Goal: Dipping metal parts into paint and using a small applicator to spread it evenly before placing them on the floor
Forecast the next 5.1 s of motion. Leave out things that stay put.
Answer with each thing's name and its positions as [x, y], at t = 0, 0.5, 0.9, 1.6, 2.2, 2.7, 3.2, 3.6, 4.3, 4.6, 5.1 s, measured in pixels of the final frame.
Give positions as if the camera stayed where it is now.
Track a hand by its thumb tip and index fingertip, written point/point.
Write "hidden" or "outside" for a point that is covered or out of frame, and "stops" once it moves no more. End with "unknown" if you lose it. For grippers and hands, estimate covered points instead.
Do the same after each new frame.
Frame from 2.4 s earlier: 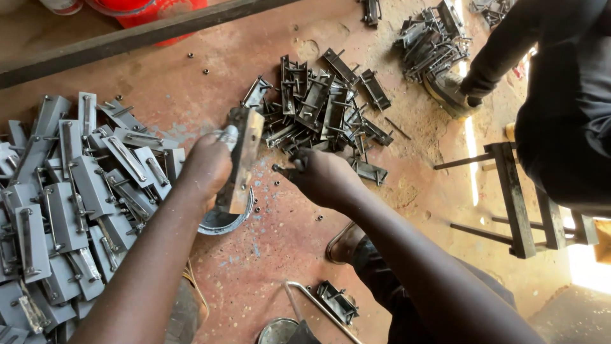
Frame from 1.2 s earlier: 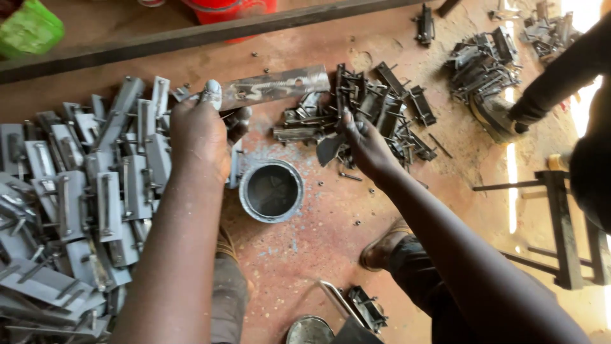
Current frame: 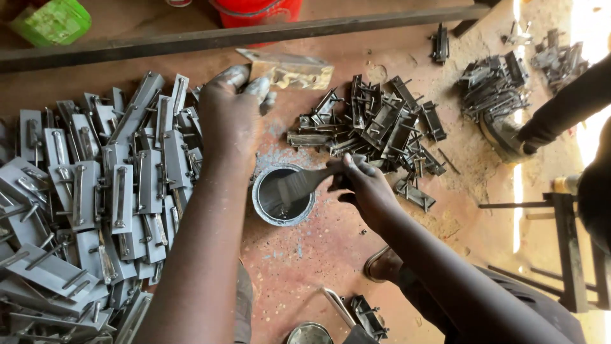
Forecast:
metal angle bracket with holes: [286, 71] [290, 98] [305, 95] [347, 106] [341, 102] [341, 101] [321, 86] [327, 121] [337, 110] [334, 108] [315, 101]
gray paintbrush: [315, 179] [325, 167] [378, 94] [388, 84] [387, 94] [407, 83] [427, 96] [381, 91] [389, 92] [373, 92] [402, 90]
left hand: [263, 79]/[262, 69] [271, 103]/[263, 92] [279, 107]/[273, 94] [313, 111]/[314, 102] [311, 114]/[316, 105] [308, 113]/[314, 103] [286, 99]/[288, 85] [304, 110]/[304, 112] [304, 98]/[311, 105] [304, 95]/[308, 104] [272, 93]/[278, 96]
right hand: [342, 154]/[327, 167] [359, 142]/[344, 156] [409, 88]/[393, 101] [417, 77]/[405, 83] [407, 84]/[404, 91] [432, 73]/[424, 80] [443, 82]/[440, 89] [399, 77]/[395, 84] [403, 80]/[402, 82] [400, 78]/[396, 82] [414, 76]/[411, 82]

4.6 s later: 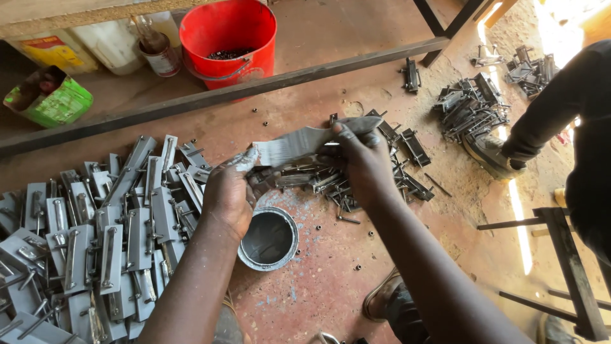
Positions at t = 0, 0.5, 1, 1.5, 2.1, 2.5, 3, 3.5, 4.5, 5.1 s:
metal angle bracket with holes: [286, 156] [272, 150] [277, 154] [272, 151] [269, 149] [253, 190] [257, 179] [260, 173] [277, 169] [277, 167]
gray paintbrush: [318, 139] [345, 133] [326, 137] [367, 121] [377, 136] [370, 131] [369, 131] [329, 142] [313, 148] [326, 145]
left hand: [255, 148]/[262, 155] [231, 148]/[238, 150] [245, 149]/[251, 152] [232, 149]/[237, 148] [235, 151]/[238, 147] [244, 195]/[258, 189] [234, 182]/[236, 168] [227, 170]/[227, 164] [234, 154]/[236, 153] [238, 153]/[241, 153]
right hand: [337, 124]/[338, 127] [352, 120]/[354, 125] [335, 125]/[338, 123] [379, 110]/[382, 113] [381, 123]/[384, 127] [377, 120]/[381, 126] [378, 118]/[380, 125] [334, 134]/[337, 138] [318, 141]/[319, 144] [326, 143]/[328, 146]

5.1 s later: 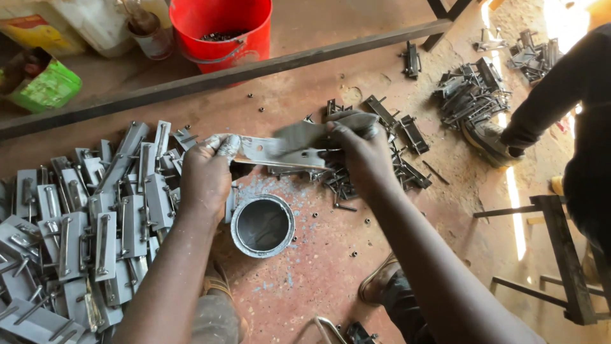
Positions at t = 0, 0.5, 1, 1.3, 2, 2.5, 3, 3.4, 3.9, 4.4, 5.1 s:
metal angle bracket with holes: [275, 154] [227, 144] [218, 111] [204, 108] [266, 126] [329, 172] [313, 165] [321, 169] [301, 162] [304, 153] [297, 153]
gray paintbrush: [325, 131] [319, 164] [282, 198] [268, 212] [373, 159] [368, 157] [361, 152] [352, 149] [383, 151] stops
left hand: [234, 139]/[238, 139] [203, 140]/[208, 136] [177, 109]/[190, 106] [167, 104]/[185, 111] [232, 116]/[237, 112] [307, 157]/[308, 157] [295, 153]/[298, 154] [299, 154]/[302, 155] [273, 144]/[276, 144] [265, 133]/[270, 134] [259, 131]/[262, 129]
right hand: [325, 129]/[327, 132] [316, 166]/[318, 165] [264, 221]/[258, 213] [260, 219]/[262, 219] [403, 139]/[385, 156] [383, 136]/[382, 149] [366, 132]/[368, 143] [361, 127]/[361, 139] [381, 137]/[386, 142] [390, 132]/[388, 140] [393, 133]/[389, 147]

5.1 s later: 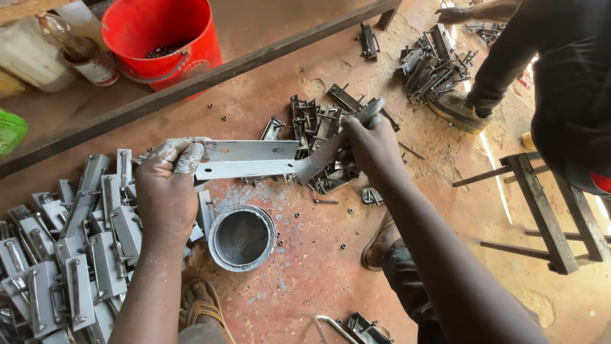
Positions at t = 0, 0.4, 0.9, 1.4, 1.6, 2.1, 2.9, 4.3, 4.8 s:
metal angle bracket with holes: [246, 159] [251, 160] [252, 164] [258, 165] [267, 170] [272, 166] [259, 164] [242, 166] [244, 176]
gray paintbrush: [337, 142] [304, 148] [299, 147] [287, 145] [303, 151] [284, 137] [305, 132] [343, 126] [336, 126]
left hand: [199, 144]/[203, 141] [204, 145]/[211, 142] [211, 149]/[218, 150] [219, 152]/[225, 153] [226, 154]/[232, 155] [220, 155]/[226, 157] [211, 153]/[217, 156] [202, 161]/[207, 153] [237, 187]/[244, 179]
right hand: [342, 119]/[341, 135] [311, 122]/[313, 136] [308, 120]/[308, 135] [300, 119]/[299, 136] [304, 129]/[306, 144] [290, 128]/[293, 134] [303, 122]/[304, 122] [338, 114]/[340, 126] [337, 107]/[339, 120]

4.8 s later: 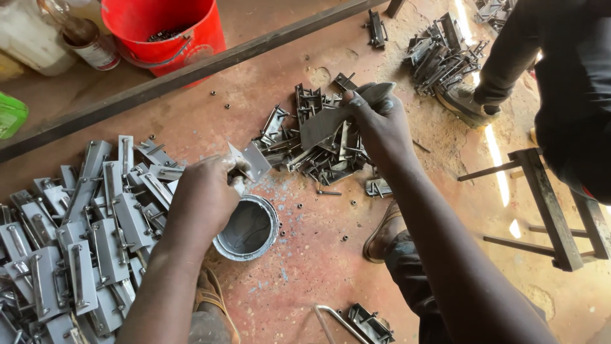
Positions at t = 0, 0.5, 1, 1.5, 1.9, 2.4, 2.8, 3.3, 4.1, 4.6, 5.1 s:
metal angle bracket with holes: [248, 164] [232, 191] [270, 187] [242, 170] [233, 162] [219, 144] [249, 148] [241, 159] [247, 159] [251, 166] [250, 157]
gray paintbrush: [344, 115] [333, 143] [299, 115] [300, 128] [299, 140] [330, 135] [341, 179] [328, 219] [316, 199] [308, 210] [343, 183]
two-pronged metal U-bolt: [328, 192] [328, 192] [328, 192] [328, 192] [328, 192] [328, 192] [328, 192] hidden hidden [312, 200] [311, 160]
left hand: [241, 176]/[248, 168] [213, 172]/[218, 167] [246, 173]/[252, 166] [207, 155]/[209, 150] [200, 157]/[201, 154] [173, 146]/[171, 143] [211, 138]/[213, 135] [206, 152]/[208, 149] [218, 154]/[221, 146] [222, 158]/[227, 149] [214, 144]/[220, 142]
right hand: [346, 94]/[348, 108] [324, 124]/[332, 139] [310, 98]/[304, 105] [308, 116]/[306, 126] [298, 129]/[296, 131] [331, 123]/[333, 130] [323, 157]/[327, 164] [318, 199]/[321, 197] [307, 194]/[316, 203] [301, 208]/[308, 216] [312, 166]/[316, 168]

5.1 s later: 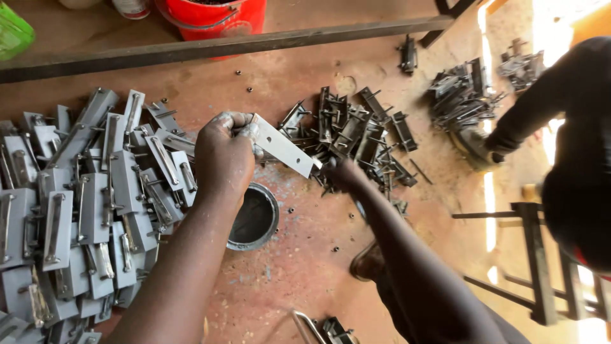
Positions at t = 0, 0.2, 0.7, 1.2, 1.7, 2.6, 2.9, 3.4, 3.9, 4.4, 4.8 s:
metal angle bracket with holes: [284, 146] [287, 151] [287, 153] [283, 156] [281, 158] [282, 167] [284, 165] [305, 184] [296, 225] [309, 162] [315, 154]
gray paintbrush: [351, 194] [374, 168] [359, 199] [340, 177] [348, 203] [333, 178] [337, 173] [339, 162] [338, 187] [340, 217] [336, 212]
two-pronged metal U-bolt: [325, 164] [350, 137] [326, 149] [304, 162] [302, 160] [299, 175] [304, 173] [309, 189] [285, 232] [329, 161] [323, 165]
left hand: [252, 124]/[257, 122] [262, 128]/[264, 126] [255, 127]/[258, 125] [248, 124]/[251, 125] [246, 126]/[250, 125] [257, 137]/[259, 136] [259, 135]/[264, 131] [287, 147]/[295, 142] [301, 180]/[309, 174] [279, 180]/[277, 180] [312, 149]/[317, 182]
right hand: [326, 170]/[328, 174] [353, 132]/[353, 144] [341, 145]/[335, 155] [319, 159]/[318, 167] [315, 161]/[316, 170] [297, 170]/[289, 157] [303, 172]/[305, 160] [311, 162]/[324, 158] [316, 200]/[312, 190] [328, 172]/[327, 172] [326, 163]/[324, 162]

